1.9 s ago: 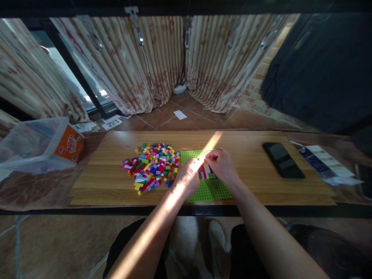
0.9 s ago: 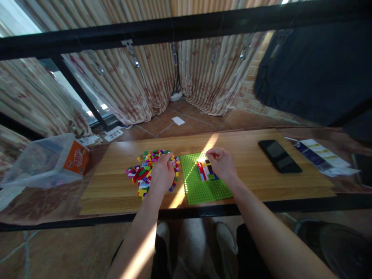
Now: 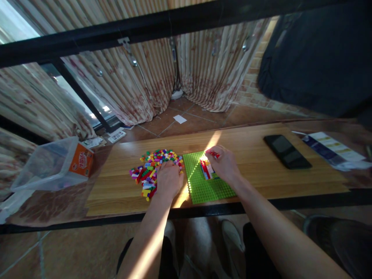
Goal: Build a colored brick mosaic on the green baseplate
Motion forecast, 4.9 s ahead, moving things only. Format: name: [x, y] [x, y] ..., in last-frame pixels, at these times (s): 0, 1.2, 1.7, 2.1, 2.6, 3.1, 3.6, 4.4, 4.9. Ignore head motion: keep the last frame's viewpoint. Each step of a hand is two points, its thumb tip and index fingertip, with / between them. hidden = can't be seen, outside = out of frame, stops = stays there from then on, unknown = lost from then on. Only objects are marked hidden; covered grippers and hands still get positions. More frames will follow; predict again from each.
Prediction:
left hand: [181, 173]/[180, 176] [201, 167]/[204, 165] [205, 164]/[208, 158] [209, 165]/[211, 156] [203, 163]/[202, 155] [205, 165]/[206, 159] [205, 165]/[206, 160] [188, 197]/[191, 182] [171, 273]/[177, 253]
right hand: [208, 153]/[205, 156] [219, 154]/[215, 156] [216, 157]/[211, 158] [214, 162]/[208, 163] [227, 163]/[224, 164] [222, 165]/[221, 165] [221, 165]/[221, 165] [216, 171]/[212, 174] unknown

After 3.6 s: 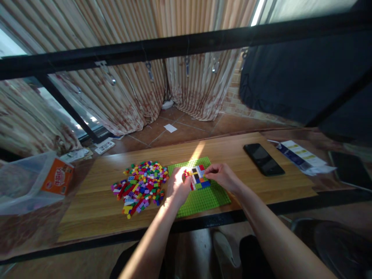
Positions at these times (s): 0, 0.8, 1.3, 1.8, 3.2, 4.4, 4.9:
left hand: [189, 177]/[190, 171] [170, 212]/[173, 195] outside/[155, 278] outside outside [159, 269]/[166, 270] [159, 264]/[166, 263]
right hand: [205, 176]/[204, 176] [195, 183]/[193, 186] unknown

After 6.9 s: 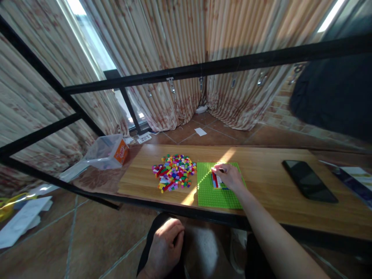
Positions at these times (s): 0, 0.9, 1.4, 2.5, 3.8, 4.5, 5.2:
small yellow brick: hidden hidden [182, 171] [217, 172] [217, 170] [215, 170] hidden
right hand: [215, 168]/[214, 168] [182, 179]/[180, 178] [184, 175]/[179, 173] [218, 173]/[214, 175] [216, 170]/[218, 166] [213, 171]/[211, 169] [180, 186]/[181, 188]

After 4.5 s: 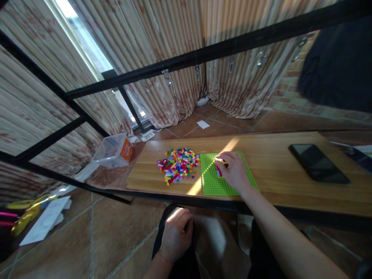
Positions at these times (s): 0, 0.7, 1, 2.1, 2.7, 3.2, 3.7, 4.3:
small plastic brick: hidden hidden [185, 176] [221, 163] [221, 161] [223, 159] [222, 160] hidden
right hand: [216, 161]/[214, 160] [185, 178]/[185, 180] [184, 177]/[185, 180] [223, 165]/[218, 167] [224, 165]/[218, 164] [222, 163]/[221, 158] [223, 163]/[221, 159] [204, 169]/[199, 170]

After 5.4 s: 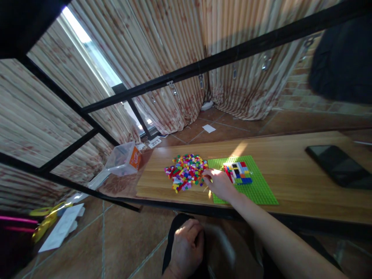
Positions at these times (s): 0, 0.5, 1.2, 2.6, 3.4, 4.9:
small dark red brick: [205, 177] [209, 178] [203, 185] [229, 169] [227, 169] [230, 171]
right hand: [205, 177]/[204, 180] [207, 178]/[204, 180] [205, 189]/[202, 192] [228, 171]/[228, 177] [229, 172]/[227, 178] [231, 169]/[229, 171]

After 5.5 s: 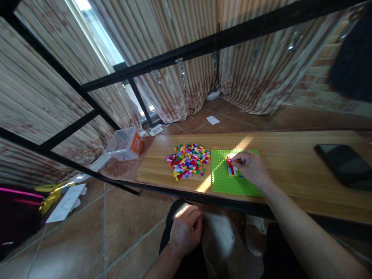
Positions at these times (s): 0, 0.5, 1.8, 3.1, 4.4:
left hand: [199, 217]/[204, 220] [198, 217]/[204, 221] [198, 220]/[203, 224] [198, 221]/[204, 224] [178, 157]/[182, 153]

